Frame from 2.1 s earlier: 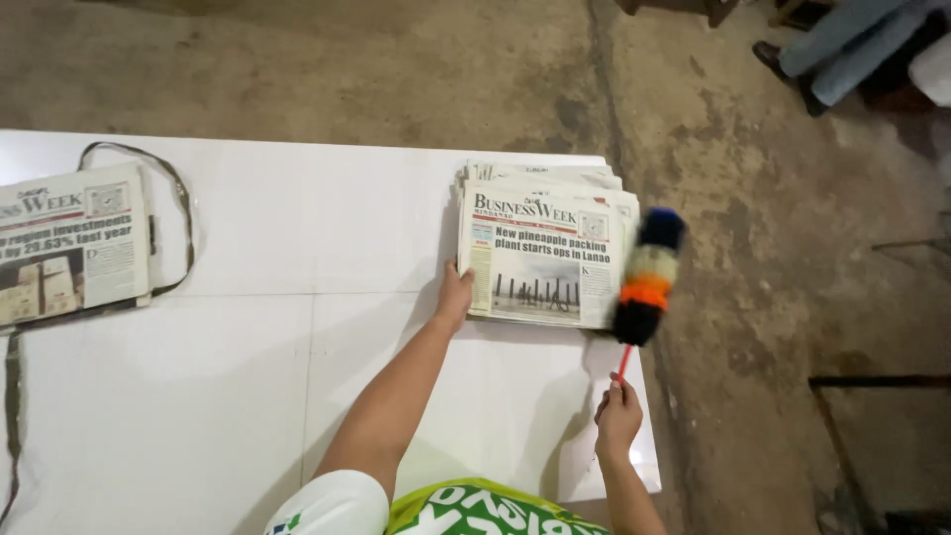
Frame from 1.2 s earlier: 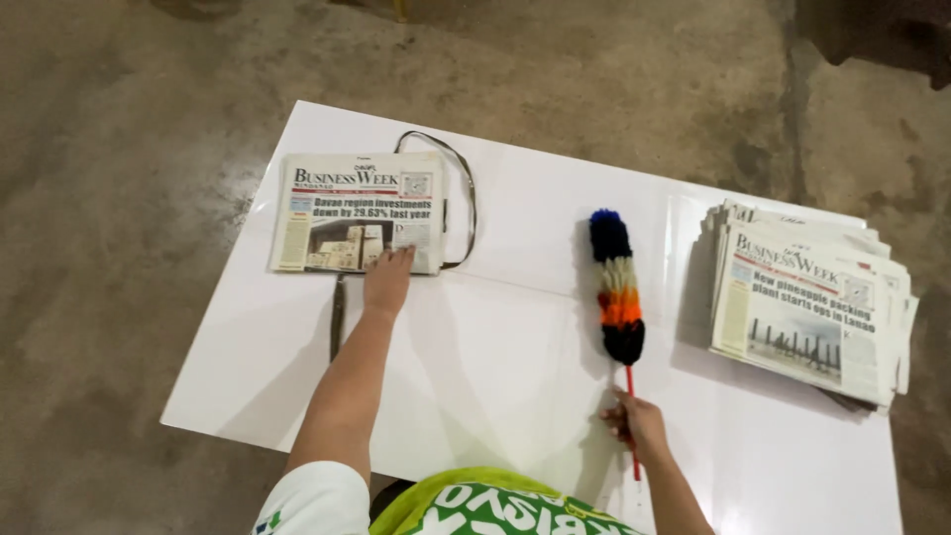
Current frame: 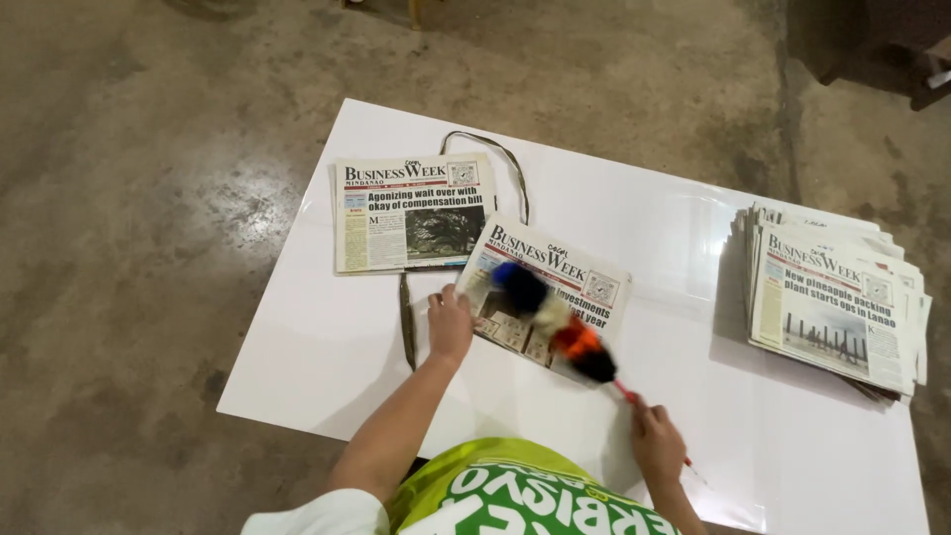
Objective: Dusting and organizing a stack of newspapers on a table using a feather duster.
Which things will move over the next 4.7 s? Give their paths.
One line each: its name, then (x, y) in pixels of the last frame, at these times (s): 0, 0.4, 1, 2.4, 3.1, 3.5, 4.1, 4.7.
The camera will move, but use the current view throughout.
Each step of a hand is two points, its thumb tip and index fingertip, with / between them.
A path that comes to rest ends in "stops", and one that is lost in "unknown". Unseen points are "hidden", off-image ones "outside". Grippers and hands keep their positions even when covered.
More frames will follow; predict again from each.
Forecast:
multicolored feather duster with red handle: (574, 339) (575, 317) (601, 242) (682, 264) (753, 274) (522, 330) (548, 324) (902, 307)
BusinessWeek newspaper with Davao investments headline: (541, 294) (550, 300) (599, 325) (561, 326) (549, 279) (538, 307) (539, 309) (743, 169)
left hand: (468, 314)/(462, 300) (471, 300)/(468, 303) (570, 411)/(571, 380) (502, 289)/(516, 294) (451, 309)/(447, 307) (431, 325)/(435, 326) (429, 280)/(418, 270) (571, 248)/(590, 252)
right hand: (636, 412)/(637, 396) (625, 399)/(627, 394) (556, 357)/(579, 357) (608, 363)/(627, 371) (684, 359)/(657, 361) (586, 399)/(575, 372) (597, 409)/(594, 384) (757, 385)/(790, 365)

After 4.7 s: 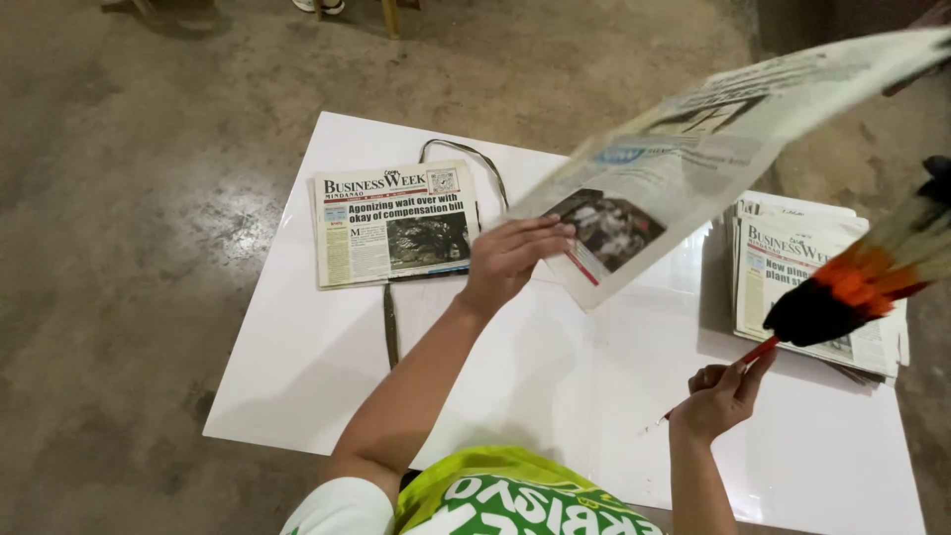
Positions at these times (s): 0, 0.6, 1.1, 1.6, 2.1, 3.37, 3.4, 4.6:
multicolored feather duster with red handle: (868, 278) (530, 358) (552, 300) (651, 274) (634, 285) (640, 247) (641, 247) (680, 231)
BusinessWeek newspaper with Davao investments headline: (706, 156) (554, 284) (552, 289) (540, 267) (545, 270) (544, 272) (544, 272) (567, 243)
left hand: (548, 243)/(566, 245) (499, 387)/(519, 376) (515, 394)/(525, 387) (531, 361)/(531, 362) (548, 357)/(543, 356) (579, 343)/(592, 326) (578, 338)/(589, 324) (616, 352)/(619, 331)
right hand: (740, 365)/(770, 343) (608, 411)/(593, 388) (611, 367)/(604, 345) (618, 365)/(621, 360) (610, 358)/(597, 370) (591, 348)/(601, 339) (592, 348)/(602, 339) (629, 337)/(625, 337)

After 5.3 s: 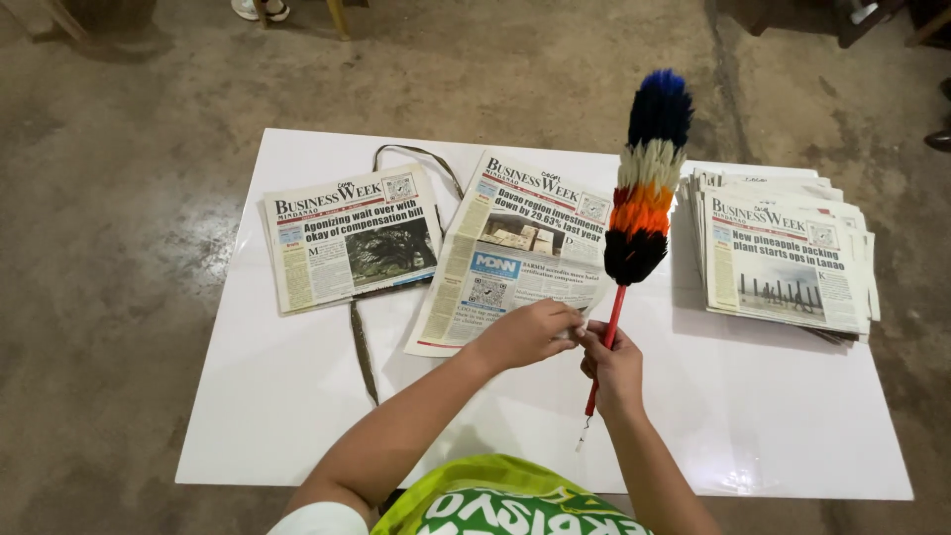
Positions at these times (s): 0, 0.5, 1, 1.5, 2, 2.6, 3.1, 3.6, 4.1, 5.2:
multicolored feather duster with red handle: (640, 213) (653, 210) (650, 211) (660, 237) (679, 263) (660, 261) (670, 251) (708, 246) (720, 216) (724, 266)
BusinessWeek newspaper with Davao investments headline: (520, 257) (525, 257) (522, 271) (536, 279) (535, 276) (535, 277) (542, 272) (559, 278) (572, 266) (527, 270)
left hand: (572, 348)/(577, 326) (568, 335)/(573, 325) (574, 337)/(578, 320) (582, 354)/(595, 326) (566, 362)/(567, 351) (574, 353)/(571, 342) (593, 352)/(585, 348) (636, 359)/(632, 350) (643, 320)/(641, 321) (362, 387)/(357, 390)
right hand: (579, 332)/(584, 326) (575, 327)/(588, 321) (583, 327)/(592, 320) (595, 337)/(602, 334) (603, 344)/(607, 354) (594, 343)/(602, 359) (606, 344)/(609, 346) (644, 349)/(654, 342) (667, 334)/(680, 328) (647, 347)/(651, 342)

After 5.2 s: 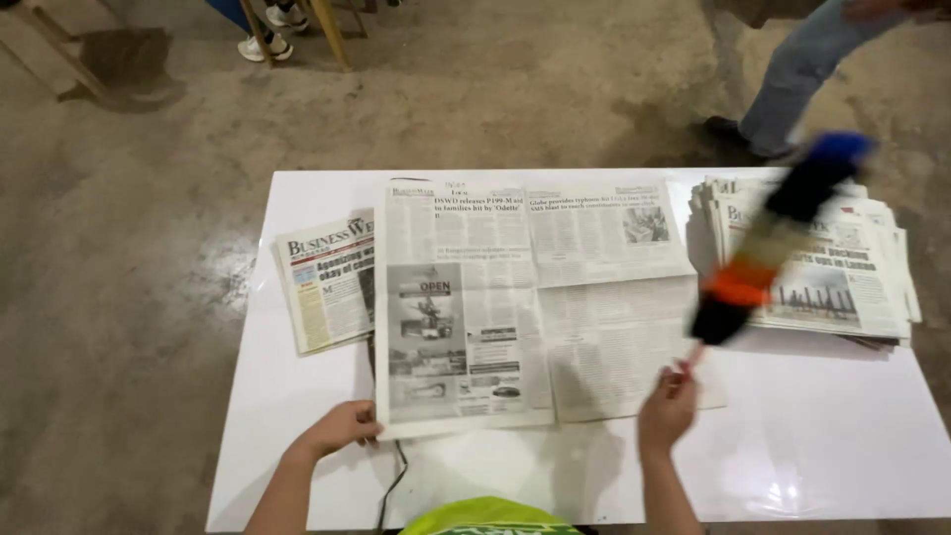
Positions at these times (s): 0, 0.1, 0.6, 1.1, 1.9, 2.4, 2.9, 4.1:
multicolored feather duster with red handle: (740, 284) (596, 277) (540, 320) (478, 326) (633, 279) (693, 293) (714, 288) (511, 326)
BusinessWeek newspaper with Davao investments headline: (538, 297) (534, 307) (522, 320) (523, 319) (521, 321) (522, 320) (518, 320) (529, 328)
left hand: (379, 429)/(375, 432) (378, 443)/(378, 443) (388, 383)/(382, 389) (384, 362)/(380, 375) (384, 357)/(376, 381) (383, 358)/(375, 382) (384, 374)/(370, 353) (395, 361)/(394, 359)
right hand: (667, 372)/(670, 365) (600, 380)/(596, 366) (592, 409)/(591, 385) (564, 395)/(549, 365) (644, 377)/(648, 359) (682, 397)/(694, 398) (700, 384)/(702, 393) (551, 427)/(542, 405)

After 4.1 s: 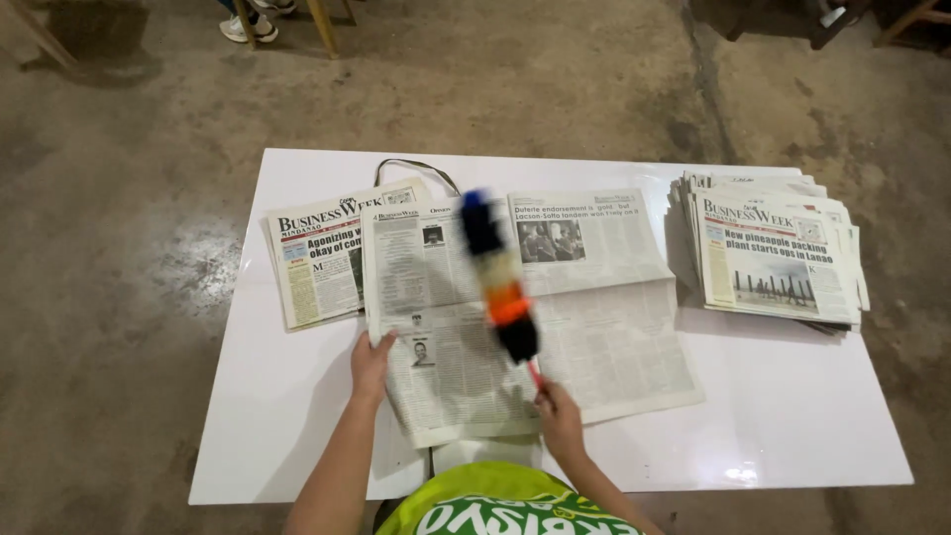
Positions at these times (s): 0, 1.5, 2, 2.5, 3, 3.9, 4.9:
multicolored feather duster with red handle: (507, 303) (569, 294) (689, 268) (662, 253) (691, 222) (899, 220) (556, 277)
BusinessWeek newspaper with Davao investments headline: (523, 306) (532, 305) (529, 305) (526, 307) (527, 305) (549, 320) (533, 276)
left hand: (392, 336)/(390, 335) (392, 347)/(378, 336) (389, 350)/(368, 328) (384, 345)/(362, 324) (406, 309)/(376, 279) (449, 300)/(455, 279) (408, 344)/(368, 327)
right hand: (544, 400)/(535, 379) (641, 376)/(631, 350) (701, 362)/(717, 359) (674, 362)/(686, 362) (695, 352)/(718, 358) (723, 318)/(758, 348) (619, 347)/(628, 352)

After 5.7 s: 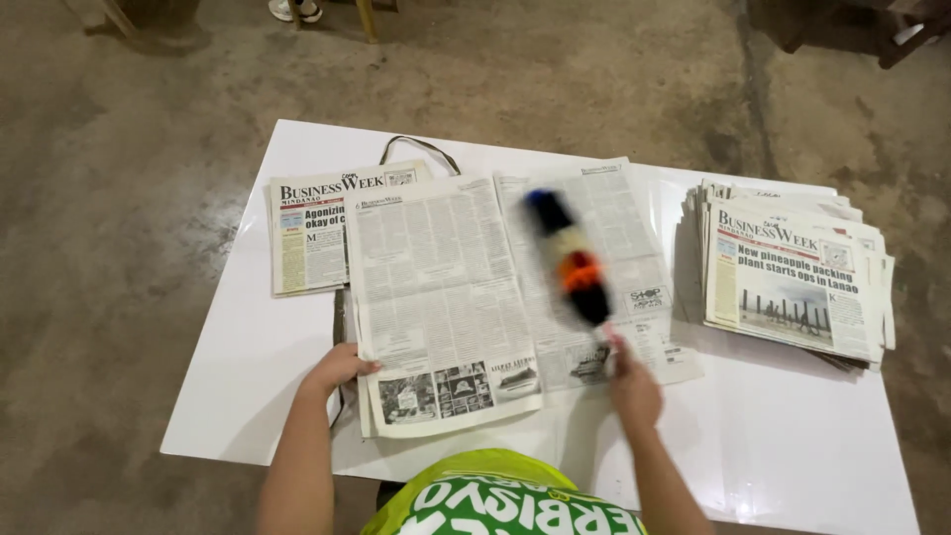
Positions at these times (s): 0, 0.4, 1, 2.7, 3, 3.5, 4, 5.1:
multicolored feather duster with red handle: (578, 272) (664, 274) (390, 284) (625, 240) (627, 257) (599, 282) (540, 305) (638, 250)
BusinessWeek newspaper with Davao investments headline: (517, 291) (505, 293) (495, 303) (497, 266) (512, 286) (518, 293) (536, 311) (580, 287)
left hand: (379, 369)/(373, 360) (376, 308)/(336, 289) (416, 317)/(411, 301) (456, 292)/(465, 280) (456, 323)/(477, 311) (455, 348)/(471, 335) (515, 428)/(525, 430) (553, 265)/(548, 252)
right hand: (617, 375)/(620, 349) (638, 359)/(661, 373) (449, 374)/(450, 367) (615, 334)/(598, 331) (610, 346)/(606, 334) (627, 369)/(628, 363) (584, 379)/(587, 375) (686, 341)/(668, 343)

